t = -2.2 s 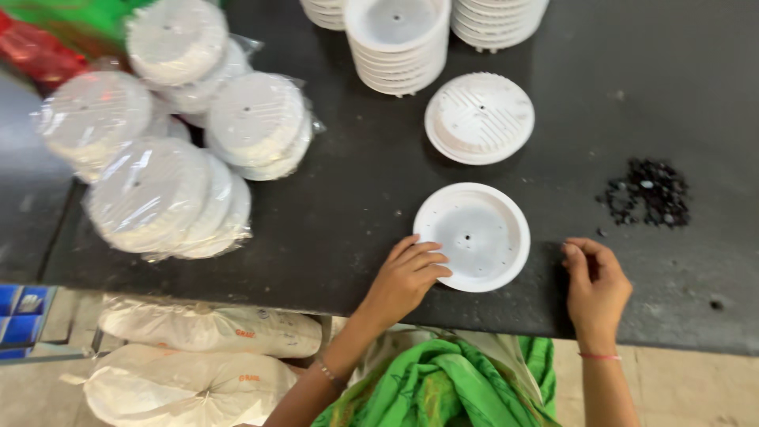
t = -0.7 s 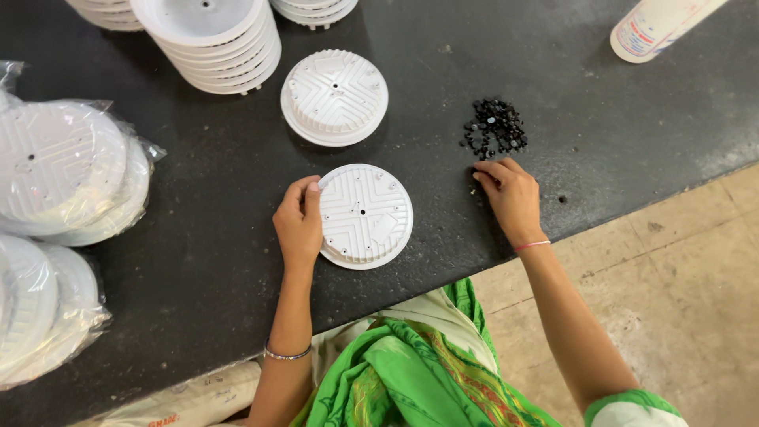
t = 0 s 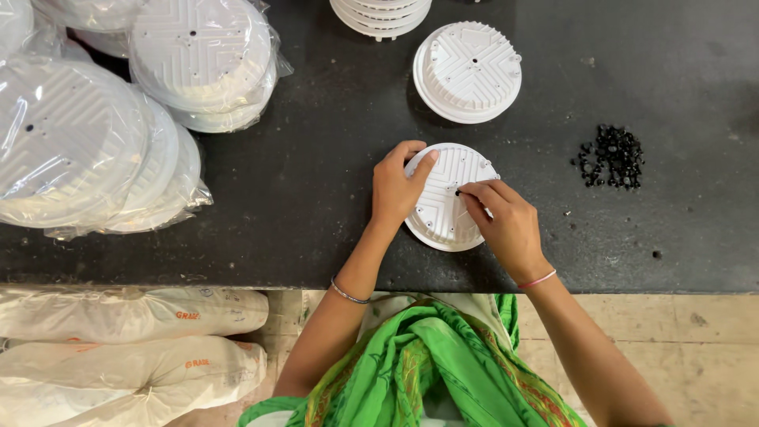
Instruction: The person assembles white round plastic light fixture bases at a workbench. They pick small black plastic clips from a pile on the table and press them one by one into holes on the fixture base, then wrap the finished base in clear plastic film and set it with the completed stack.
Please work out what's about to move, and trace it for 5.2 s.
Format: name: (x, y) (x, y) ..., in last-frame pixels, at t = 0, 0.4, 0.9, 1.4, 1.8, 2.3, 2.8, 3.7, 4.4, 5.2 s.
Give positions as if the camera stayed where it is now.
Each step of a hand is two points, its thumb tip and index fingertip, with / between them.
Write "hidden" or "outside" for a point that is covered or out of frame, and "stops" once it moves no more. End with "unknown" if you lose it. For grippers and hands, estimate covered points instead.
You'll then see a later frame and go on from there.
white round fixture base: (452, 197) (447, 194) (446, 194) (443, 183) (446, 183) (449, 199) (456, 203) stops
small black plastic clip: (458, 192) (446, 189) hidden hidden hidden (467, 195) (477, 201) (466, 203) (460, 206) (459, 206)
right hand: (466, 199)/(464, 190) (459, 199)/(457, 190) (463, 209)/(453, 191) (472, 201)/(450, 183) (489, 196)/(455, 179) (485, 283)/(471, 260) (584, 228)/(589, 223) (565, 207)/(566, 203) (503, 188)/(504, 180) (496, 193)/(500, 181)

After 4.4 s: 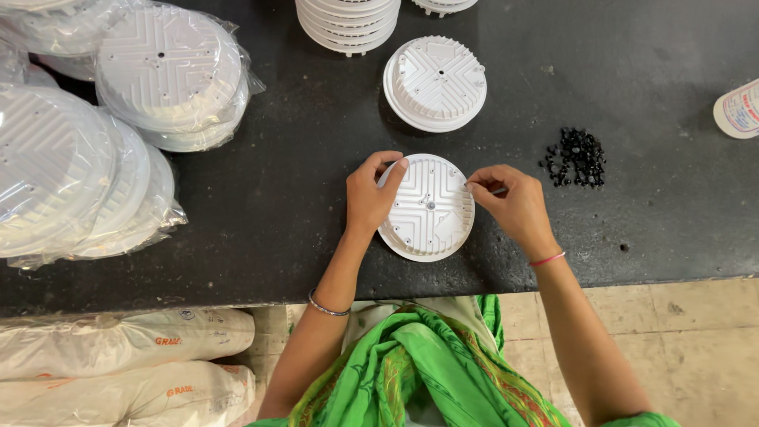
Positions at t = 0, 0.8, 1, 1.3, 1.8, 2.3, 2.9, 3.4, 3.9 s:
right hand: (473, 187)/(473, 180) (467, 192)/(469, 181) (465, 193)/(470, 182) (471, 190)/(470, 178) (470, 193)/(468, 180) (468, 192)/(468, 180) (461, 183)/(463, 172) (455, 180)/(457, 172) (459, 185)/(457, 174)

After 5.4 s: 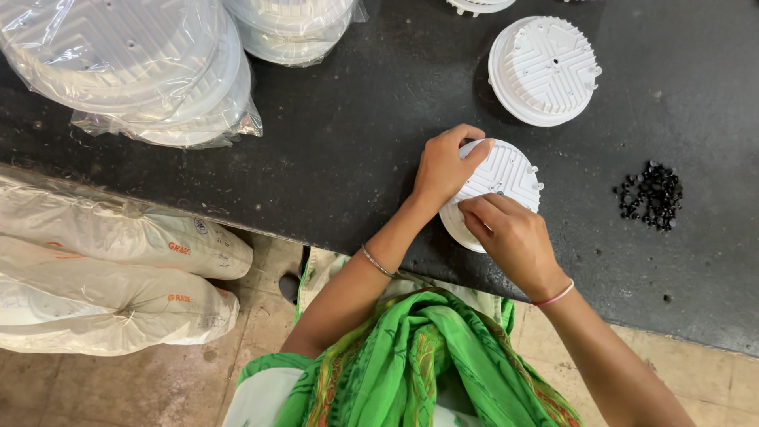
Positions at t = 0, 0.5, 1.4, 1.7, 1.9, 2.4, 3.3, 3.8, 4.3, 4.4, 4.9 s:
white round fixture base: (490, 193) (490, 199) (487, 198) (486, 199) (487, 199) (486, 199) (491, 217) (504, 152) (432, 10) outside outside
small black plastic clip: hidden hidden (497, 197) (496, 198) (496, 198) (495, 198) (499, 215) (510, 137) outside outside hidden
left hand: (489, 142)/(480, 135) (488, 147)/(480, 140) (488, 145)/(478, 139) (485, 148)/(477, 141) (485, 148)/(477, 141) (486, 148)/(478, 141) (495, 176)/(489, 180) (461, 123)/(465, 106) (470, 45)/outside (513, 31)/outside outside
right hand: (466, 218)/(465, 212) (465, 221)/(465, 211) (473, 234)/(473, 222) (471, 235)/(470, 224) (470, 236)/(470, 228) (474, 231)/(473, 221) (532, 268)/(521, 263) (547, 258)/(524, 247) (528, 239)/(505, 237) (526, 240)/(505, 237) (522, 246)/(504, 244)

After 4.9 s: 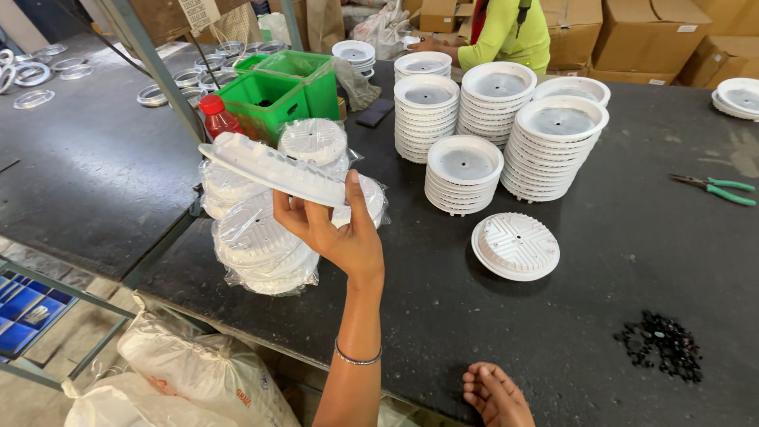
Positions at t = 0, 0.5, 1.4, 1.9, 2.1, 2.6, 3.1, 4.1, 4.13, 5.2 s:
white round fixture base: (277, 170) (274, 173) (560, 342) (537, 336) (495, 308) (519, 346) (525, 348) (466, 316) stops
left hand: (352, 177)/(328, 171) (345, 180)/(324, 176) (518, 380)/(520, 382) (504, 376)/(509, 376) (494, 345)/(491, 324) (487, 375)/(491, 376) (493, 378)/(502, 377) (447, 328)/(445, 314) (448, 330)/(446, 316) (469, 339)/(461, 329)
right hand: (480, 355)/(466, 355) (478, 355)/(464, 354) (545, 327)/(508, 304) (528, 332)/(490, 311) (512, 325)/(491, 311) (521, 337)/(486, 316) (518, 338)/(489, 318) (491, 342)/(496, 326) (487, 339)/(493, 323) (486, 329)/(488, 321)

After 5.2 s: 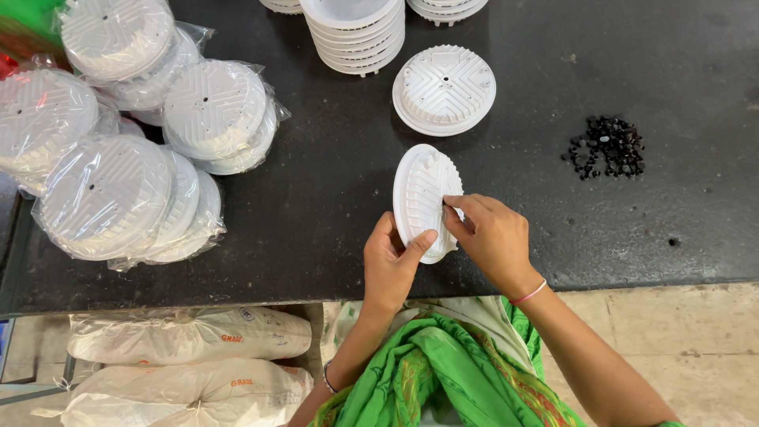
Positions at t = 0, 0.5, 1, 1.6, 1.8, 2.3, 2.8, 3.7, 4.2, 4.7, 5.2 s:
white round fixture base: (428, 204) (431, 203) (420, 212) (421, 200) (421, 199) (427, 186) (585, 66) outside (751, 5) stops
small black plastic clip: (445, 202) (449, 218) (437, 260) (428, 204) (425, 198) (431, 171) hidden hidden hidden hidden hidden
left hand: (432, 232)/(422, 223) (438, 249)/(426, 238) (423, 275)/(411, 256) (412, 235)/(403, 213) (408, 229)/(400, 208) (386, 188)/(394, 170) (519, 114)/(520, 104) (523, 108)/(528, 105) (539, 114)/(543, 111) (443, 100)/(434, 89) (450, 64)/(404, 54)
right hand: (448, 212)/(448, 203) (453, 227)/(453, 217) (439, 265)/(440, 254) (430, 208)/(438, 201) (430, 203)/(436, 196) (489, 178)/(477, 191) (621, 64)/(624, 57) outside (594, 118)/(592, 119) (522, 182)/(518, 178) (514, 173)/(511, 170)

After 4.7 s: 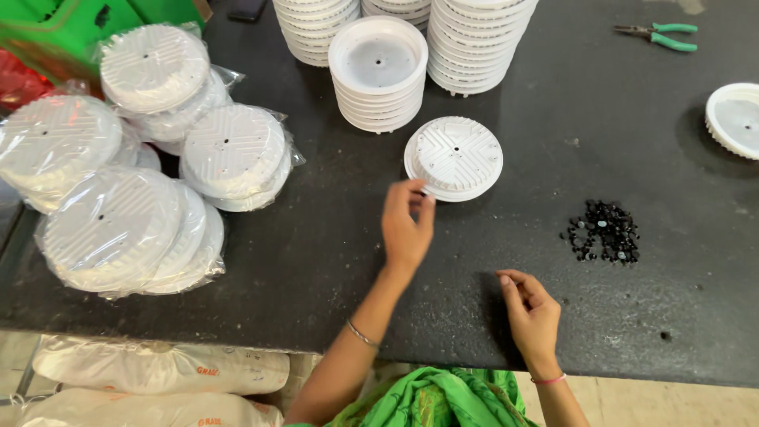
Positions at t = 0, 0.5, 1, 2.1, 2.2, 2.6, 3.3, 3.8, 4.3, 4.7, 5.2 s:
white round fixture base: (453, 158) (451, 163) (420, 247) (406, 287) stops
small black plastic clip: hidden hidden hidden hidden hidden (541, 285) (540, 277) (540, 277) (408, 283) (406, 283) (401, 287)
left hand: (433, 194)/(425, 181) (444, 158)/(400, 138) (404, 261)/(379, 230) (343, 293)/(320, 267) (341, 292)/(320, 267) (342, 292)/(324, 267) (342, 293)/(325, 269) stops
right hand: (508, 281)/(504, 275) (499, 275)/(497, 269) (520, 315)/(521, 306) (547, 280)/(552, 275) (544, 286)/(552, 282) (546, 289)/(557, 281) (543, 286)/(555, 274) (540, 282)/(551, 273) (414, 293)/(412, 276) (412, 293)/(408, 275) (407, 295)/(401, 276)

